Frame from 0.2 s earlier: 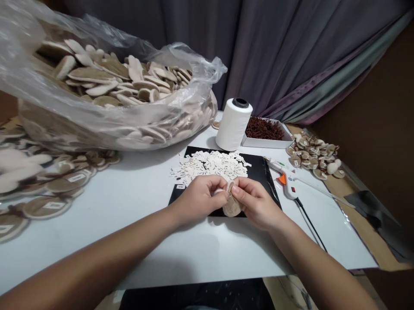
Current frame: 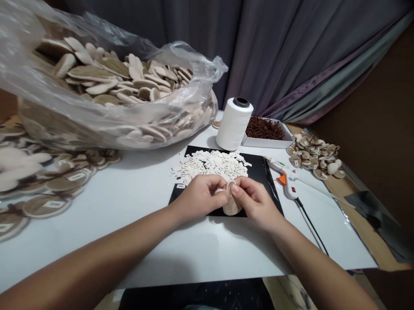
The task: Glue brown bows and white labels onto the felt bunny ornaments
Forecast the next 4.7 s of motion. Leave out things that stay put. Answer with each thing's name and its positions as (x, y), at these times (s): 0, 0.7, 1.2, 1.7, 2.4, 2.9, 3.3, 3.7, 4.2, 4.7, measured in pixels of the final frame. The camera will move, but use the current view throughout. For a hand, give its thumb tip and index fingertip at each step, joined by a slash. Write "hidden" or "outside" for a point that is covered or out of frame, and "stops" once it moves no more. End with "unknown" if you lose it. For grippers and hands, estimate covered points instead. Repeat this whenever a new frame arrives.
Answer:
brown felt bunny ornament: (232, 201) (229, 198) (230, 200) (232, 193) (232, 194) (231, 189) (225, 190) (220, 179) (228, 182) (226, 189)
left hand: (229, 194)/(224, 199) (223, 190)/(222, 194) (228, 191)/(226, 193) (232, 191)/(226, 181) (230, 190)/(225, 175) (231, 192)/(221, 177) (229, 191)/(218, 171) (223, 179)/(220, 179) (231, 184)/(229, 181) (234, 192)/(226, 194)
right hand: (231, 186)/(233, 197) (233, 191)/(230, 193) (234, 191)/(233, 195) (236, 190)/(235, 195) (235, 188)/(235, 191) (239, 171)/(240, 190) (234, 170)/(231, 183) (265, 159)/(259, 167) (238, 180)/(233, 185) (234, 185)/(232, 195)

